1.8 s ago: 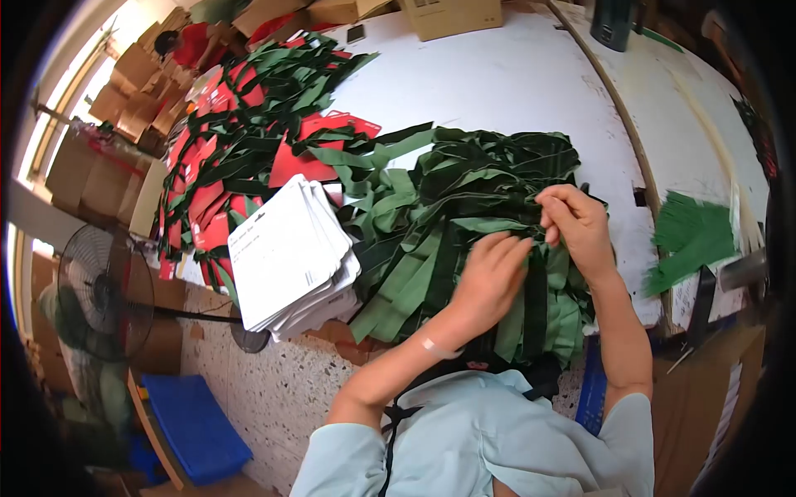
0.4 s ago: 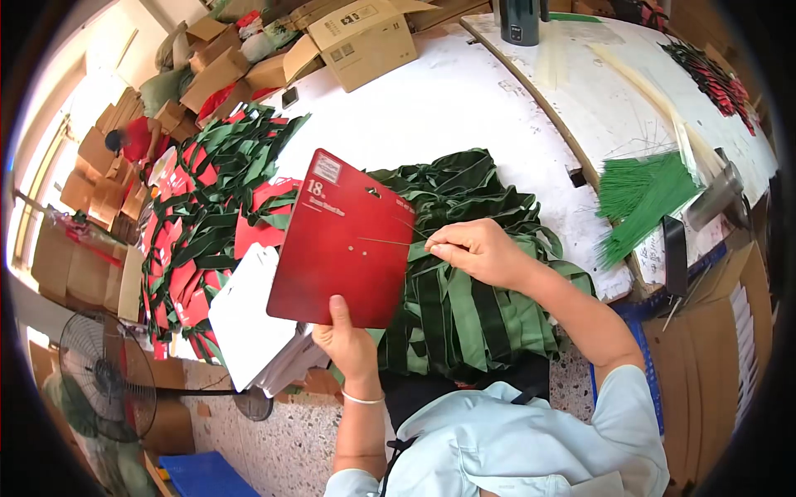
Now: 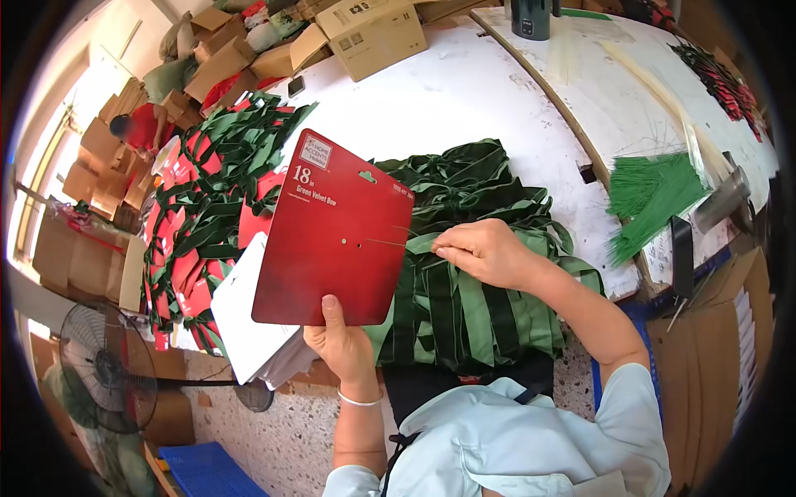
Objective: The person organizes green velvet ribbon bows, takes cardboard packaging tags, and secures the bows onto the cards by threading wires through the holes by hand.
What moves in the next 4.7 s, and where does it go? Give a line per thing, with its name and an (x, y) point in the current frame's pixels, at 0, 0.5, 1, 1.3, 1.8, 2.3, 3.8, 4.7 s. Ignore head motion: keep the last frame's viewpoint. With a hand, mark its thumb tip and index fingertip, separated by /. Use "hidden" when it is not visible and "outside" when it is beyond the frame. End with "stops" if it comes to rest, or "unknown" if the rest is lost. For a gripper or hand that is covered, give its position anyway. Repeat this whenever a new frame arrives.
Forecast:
red and white packaging card: (336, 236) (362, 230) (487, 251) (496, 247) (474, 248) stops
left hand: (328, 299)/(322, 280) (356, 296)/(347, 282) (461, 311)/(478, 284) (495, 302)/(508, 277) (479, 315)/(488, 276) (470, 249)/(468, 241) (472, 267)/(468, 267) (464, 263)/(458, 251)
right hand: (443, 253)/(439, 247) (439, 256)/(436, 250) (548, 194)/(542, 183) (516, 262)/(515, 231) (465, 239)/(468, 240) (487, 246)/(488, 241) (491, 257)/(496, 256) (470, 260)/(477, 255)

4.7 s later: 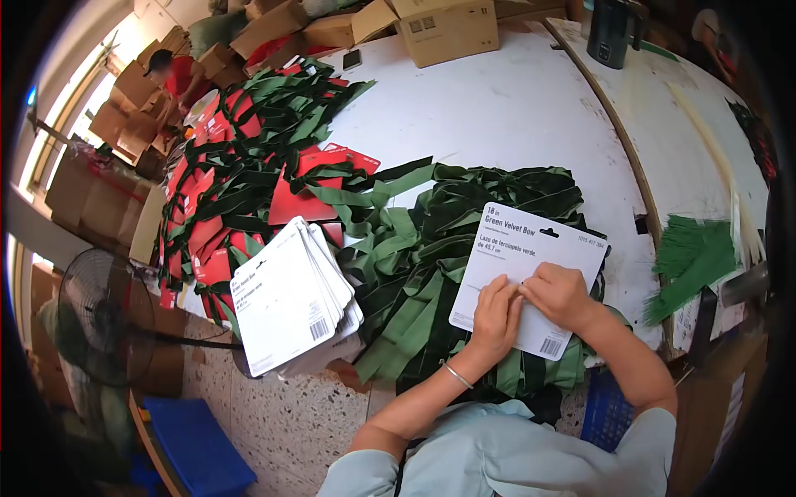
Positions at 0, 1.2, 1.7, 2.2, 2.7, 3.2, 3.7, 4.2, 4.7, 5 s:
red and white packaging card: (529, 281) (525, 281) (469, 241) (374, 217) (467, 206) (517, 245) (490, 266) (492, 248) (458, 217) (248, 157)
green velvet bow with wire: hidden hidden (510, 294) (383, 222) (485, 224) (523, 252) (508, 258) (515, 245) (461, 211) (196, 167)
left hand: (517, 298)/(516, 286) (526, 333)/(520, 299) (470, 336)/(453, 308) (338, 284)/(355, 253) (426, 277)/(448, 253) (478, 300)/(505, 287) (467, 324)/(485, 308) (479, 321)/(497, 309) (414, 283)/(434, 277) (188, 220)/(200, 215)
right hand: (526, 297)/(534, 295) (564, 251)/(580, 234) (617, 298)/(597, 218) (461, 346)/(463, 333) (536, 320)/(542, 311) (536, 259)/(538, 241) (465, 156)/(471, 158) (413, 112)/(410, 104) (410, 167)/(385, 131) (526, 181)/(522, 176)

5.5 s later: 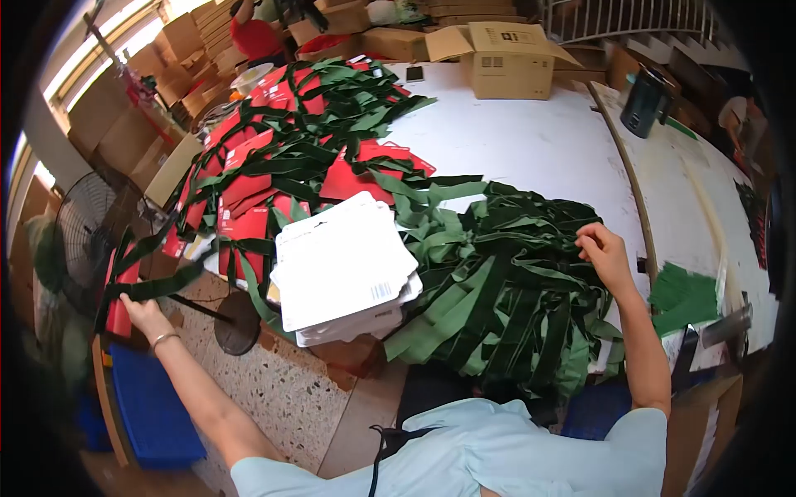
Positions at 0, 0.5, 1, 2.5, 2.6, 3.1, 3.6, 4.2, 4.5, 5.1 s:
red and white packaging card: (122, 288) (227, 196) (317, 171) (355, 166) stops
green velvet bow with wire: (118, 280) (224, 184) (318, 168) hidden hidden hidden hidden hidden hidden hidden
green velvet bow with wire: hidden hidden (533, 268) (545, 253) (540, 251) (554, 265) (549, 267) (539, 271) (550, 272) (551, 285)
left hand: (120, 293)/(126, 281) (214, 209)/(220, 205) (298, 191)/(299, 211) (522, 243)/(522, 239) (516, 243)/(514, 237) (550, 266)/(555, 256) (551, 269)/(558, 252) (550, 265)/(550, 253) (555, 276)/(564, 266) (551, 287)/(560, 276)
right hand: (584, 237)/(579, 237) (570, 261)/(568, 260) (578, 268)/(577, 268) (595, 268)/(592, 257) (594, 269)/(592, 261) (633, 272)/(633, 270) (590, 277)/(592, 268) (567, 296)/(571, 295) (615, 308)/(613, 307) (641, 352)/(646, 343)

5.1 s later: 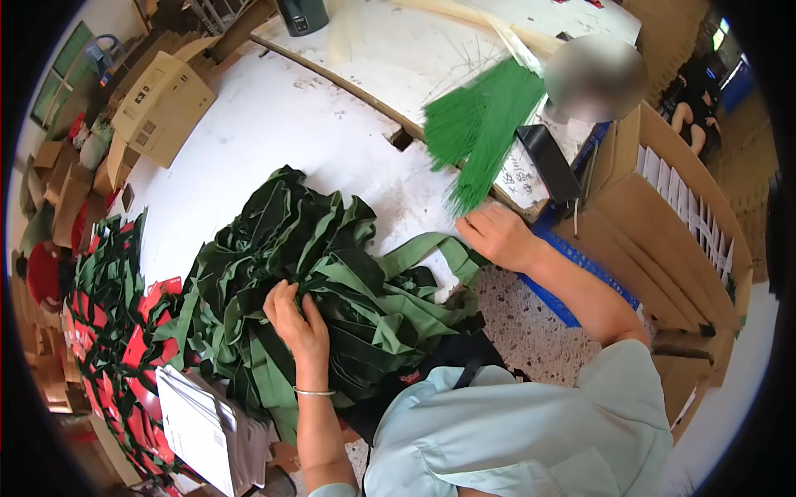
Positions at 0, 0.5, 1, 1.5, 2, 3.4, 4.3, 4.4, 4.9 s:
right hand: (476, 232)/(469, 222) (469, 237)/(468, 234) (469, 268)/(459, 260) (475, 259)/(464, 251) (445, 258)/(430, 249) (321, 284)/(316, 281) stops

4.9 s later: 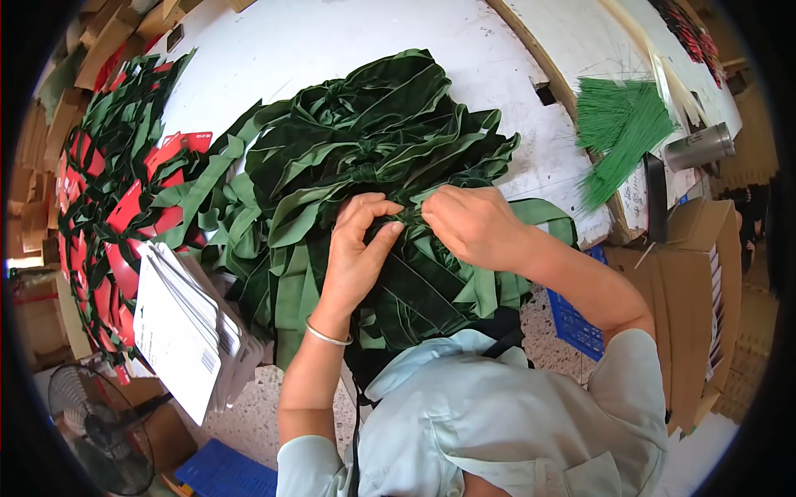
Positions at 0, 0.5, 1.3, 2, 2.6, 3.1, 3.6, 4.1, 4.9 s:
green velvet bow with wire: (410, 215) (411, 218) (413, 216) (413, 216) (415, 216) (409, 222) (405, 215) (388, 228) (411, 218)
left hand: (399, 227)/(395, 211) (399, 228)/(395, 212) (400, 229)/(396, 212) (401, 230)/(398, 211) (401, 229)/(398, 211) (403, 231)/(403, 213) (395, 223)/(392, 207) (309, 226)/(300, 220) (388, 208)/(400, 204)
right hand: (431, 216)/(436, 214) (442, 209)/(447, 206) (441, 212)/(446, 210) (443, 205)/(448, 201) (440, 204)/(444, 200) (429, 216)/(429, 210) (424, 213)/(429, 206) (437, 217)/(439, 211) (449, 228)/(454, 223)

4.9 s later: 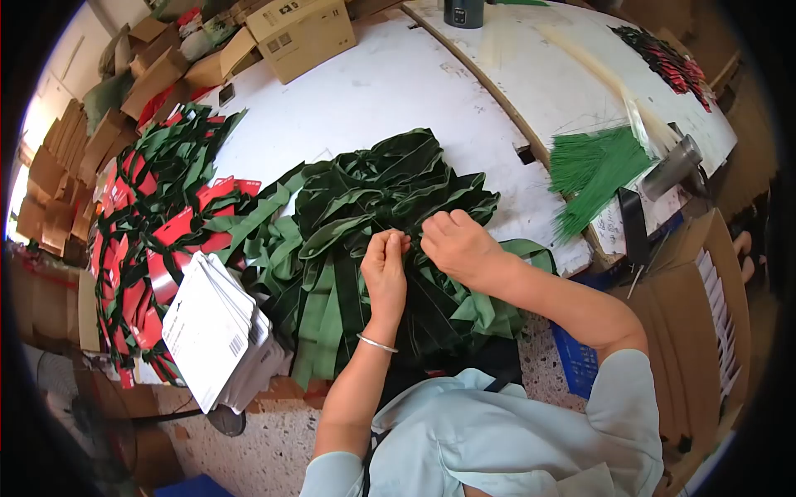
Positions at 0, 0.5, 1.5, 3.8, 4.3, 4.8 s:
red and white packaging card: (205, 333) (205, 333) (205, 333) hidden (264, 252) (287, 251)
green velvet bow with wire: (412, 242) (409, 246) (423, 259) hidden (383, 270) (387, 282)
right hand: (439, 250)/(442, 245) (419, 238)/(420, 234) (431, 243)/(423, 242) unknown

